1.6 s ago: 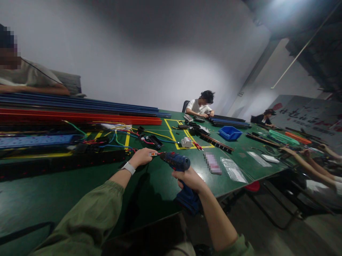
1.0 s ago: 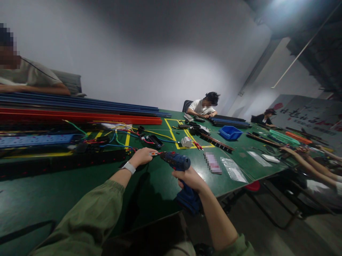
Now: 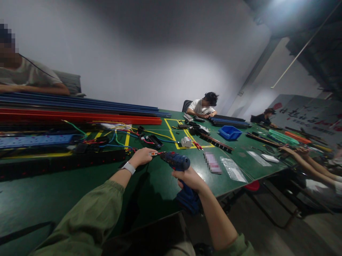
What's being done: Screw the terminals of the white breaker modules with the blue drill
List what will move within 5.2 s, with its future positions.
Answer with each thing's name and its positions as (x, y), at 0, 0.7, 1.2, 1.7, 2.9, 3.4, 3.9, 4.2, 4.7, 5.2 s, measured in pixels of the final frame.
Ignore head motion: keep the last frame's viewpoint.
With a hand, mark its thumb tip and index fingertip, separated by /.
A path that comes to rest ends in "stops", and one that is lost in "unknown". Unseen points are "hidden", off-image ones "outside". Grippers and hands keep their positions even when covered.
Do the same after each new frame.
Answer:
blue cordless drill: (183, 178) (192, 182) (201, 155) stops
white breaker with orange switch: (153, 154) (153, 154) (152, 156) (154, 165) (152, 170) (155, 177) (134, 185) (104, 187) (84, 185) (84, 185)
black power strip with wires: (61, 165) (61, 165) (61, 165) (61, 165) (41, 175) (28, 192) outside outside outside outside
left hand: (150, 157)/(157, 153) (152, 157)/(158, 154) (150, 158)/(158, 155) (152, 167)/(160, 164) (115, 177)/(126, 155) (116, 184)/(123, 161) (88, 197)/(99, 171) (46, 203)/(65, 176) (36, 150)/(41, 138) unknown
right hand: (173, 174)/(174, 173) (182, 173)/(183, 174) (197, 149)/(197, 153) (202, 157)/(208, 151) (153, 173)/(153, 162) (155, 179)/(155, 176) (137, 188)/(138, 184) (109, 192)/(112, 185) (88, 192)/(95, 181) (88, 194)/(96, 182)

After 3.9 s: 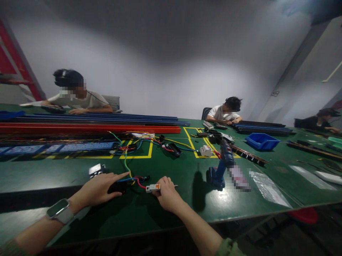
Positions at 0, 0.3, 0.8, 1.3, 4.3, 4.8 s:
white breaker with orange switch: (154, 188) (131, 186) (118, 182) (118, 183) (111, 178) (111, 178)
black power strip with wires: (56, 197) (31, 197) (82, 177) stops
blue power strip with wires: (56, 148) (56, 148) (56, 148) hidden (128, 156) (128, 159)
white breaker with blue switch: (205, 152) (205, 152) (205, 152) (205, 152) (203, 150) (192, 163)
left hand: (120, 192)/(129, 172) (95, 192)/(107, 174) (93, 153)/(95, 144) unknown
right hand: (156, 191)/(157, 188) (134, 191)/(137, 185) (120, 189)/(125, 180) (121, 191)/(126, 181) (198, 149)/(202, 147) (193, 160)/(193, 159)

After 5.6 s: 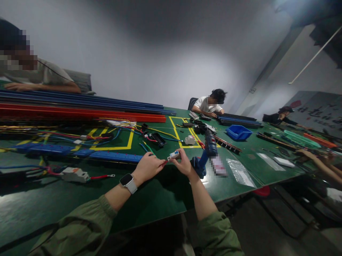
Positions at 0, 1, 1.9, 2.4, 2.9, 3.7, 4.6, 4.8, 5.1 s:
blue cordless drill: (205, 155) (205, 155) (206, 155) (207, 154) (205, 165) (199, 192) (201, 197) (202, 197) (207, 181)
blue power strip with wires: (83, 153) (79, 154) (78, 153) (75, 152) stops
white breaker with blue switch: (174, 156) (171, 163) (172, 163) (170, 158) (168, 156) (169, 157) (168, 158) (167, 155) (167, 154)
left hand: (165, 164)/(165, 164) (161, 165)/(166, 160) (168, 165)/(168, 165) (165, 160)/(165, 160) stops
right hand: (171, 159)/(175, 153) (170, 165)/(172, 161) (203, 154)/(217, 149) (203, 147)/(209, 145) unknown

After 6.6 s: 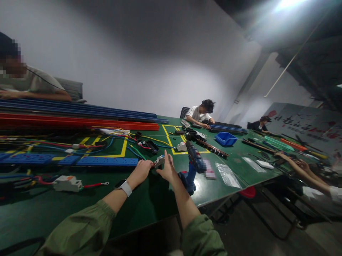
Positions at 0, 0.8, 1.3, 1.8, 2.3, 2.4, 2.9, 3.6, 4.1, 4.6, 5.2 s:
blue cordless drill: (193, 169) (193, 169) (193, 169) (193, 169) (191, 169) (192, 169) (192, 169) (183, 178) (180, 179) stops
left hand: (152, 164)/(153, 167) (153, 163)/(156, 159) (151, 165)/(156, 162) (154, 166)/(156, 165) (156, 166)/(156, 166) (156, 165)/(156, 166) (157, 165)/(156, 166) (155, 159)/(155, 159) stops
right hand: (159, 169)/(165, 151) (157, 165)/(164, 153) (160, 165)/(159, 154) (162, 167)/(159, 155) (189, 167)/(195, 163) (188, 164)/(193, 161) (189, 164)/(194, 161) (174, 169)/(174, 170) (170, 172)/(171, 170) (170, 173)/(171, 172) (170, 175)/(172, 174)

